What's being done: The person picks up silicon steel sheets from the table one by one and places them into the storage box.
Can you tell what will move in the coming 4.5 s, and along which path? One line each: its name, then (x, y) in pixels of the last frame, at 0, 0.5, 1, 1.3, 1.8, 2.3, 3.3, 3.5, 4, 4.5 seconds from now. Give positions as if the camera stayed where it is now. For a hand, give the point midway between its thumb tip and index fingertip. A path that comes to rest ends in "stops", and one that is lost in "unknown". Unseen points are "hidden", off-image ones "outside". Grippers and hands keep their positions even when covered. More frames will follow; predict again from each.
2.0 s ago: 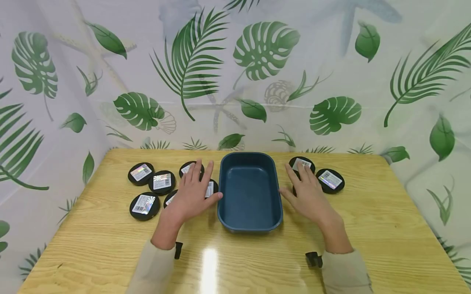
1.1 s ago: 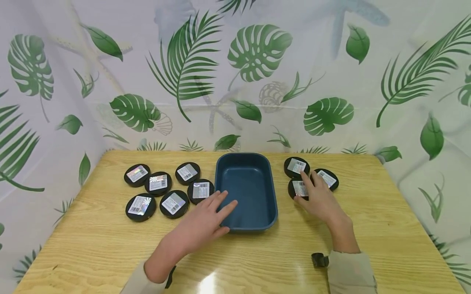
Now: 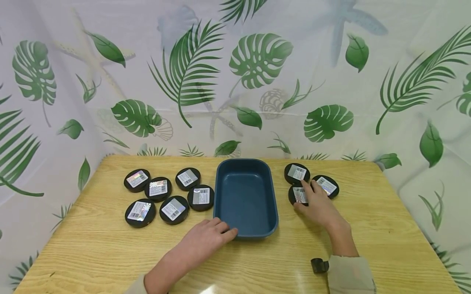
right hand: (300, 188) (300, 186) (299, 188) (299, 189) (299, 191) (297, 192) (297, 195) (297, 195) (298, 201) (299, 195)

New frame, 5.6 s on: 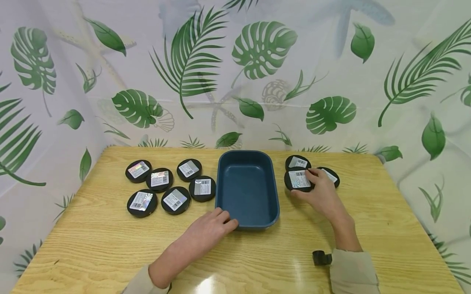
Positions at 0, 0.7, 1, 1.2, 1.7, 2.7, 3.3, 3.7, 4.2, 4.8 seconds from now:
black round steel sheet with barcode label: (299, 180) (298, 173) (295, 172) (291, 173) (279, 178) (258, 192) (244, 204) (243, 206) (244, 208) (244, 210)
right hand: (302, 178) (302, 174) (298, 173) (294, 174) (284, 178) (263, 190) (251, 200) (250, 202) (251, 206) (249, 208)

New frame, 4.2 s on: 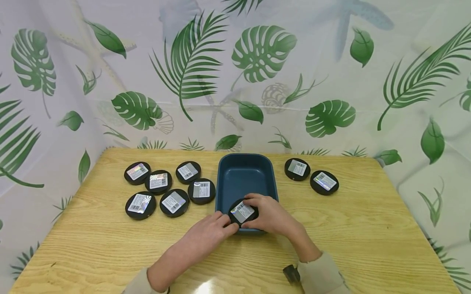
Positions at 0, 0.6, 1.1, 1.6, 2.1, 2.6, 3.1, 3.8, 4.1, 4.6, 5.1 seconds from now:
right hand: (249, 209) (248, 211) (249, 212) (247, 212) (246, 208) (246, 206) (247, 204) (248, 203) (248, 203) (249, 201) (250, 199)

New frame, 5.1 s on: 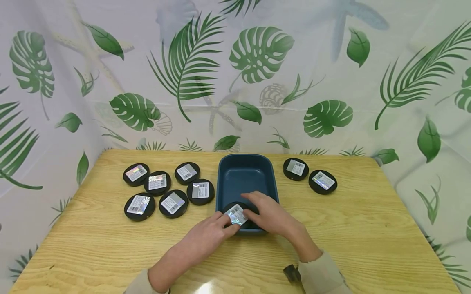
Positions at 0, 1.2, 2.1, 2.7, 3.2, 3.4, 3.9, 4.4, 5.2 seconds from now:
right hand: (249, 199) (279, 178) (300, 176) (300, 183) (303, 183) (307, 182) (317, 176) (318, 171) (317, 175)

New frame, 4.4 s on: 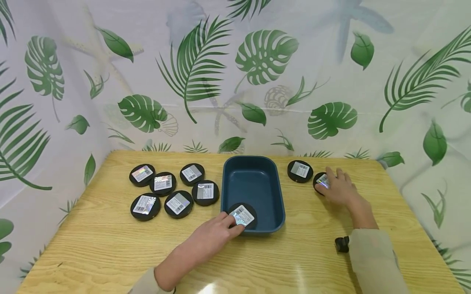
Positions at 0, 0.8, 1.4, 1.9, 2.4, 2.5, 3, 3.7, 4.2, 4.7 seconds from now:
black round steel sheet with barcode label: (327, 183) (327, 184) (327, 189) (327, 192) (326, 194) (325, 194) (325, 195) (322, 195) (318, 192) (313, 190)
right hand: (322, 173) (322, 177) (323, 184) (323, 187) (322, 189) (322, 189) (321, 190) (318, 190) (314, 187) (310, 185)

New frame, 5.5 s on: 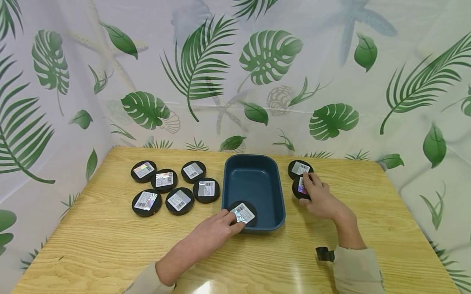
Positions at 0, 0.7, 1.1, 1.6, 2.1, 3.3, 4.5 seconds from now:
black round steel sheet with barcode label: (306, 187) (300, 184) (294, 181) (285, 179) (275, 179) (259, 181) (251, 181)
right hand: (303, 182) (298, 179) (294, 177) (284, 176) (275, 176) (260, 178) (252, 178)

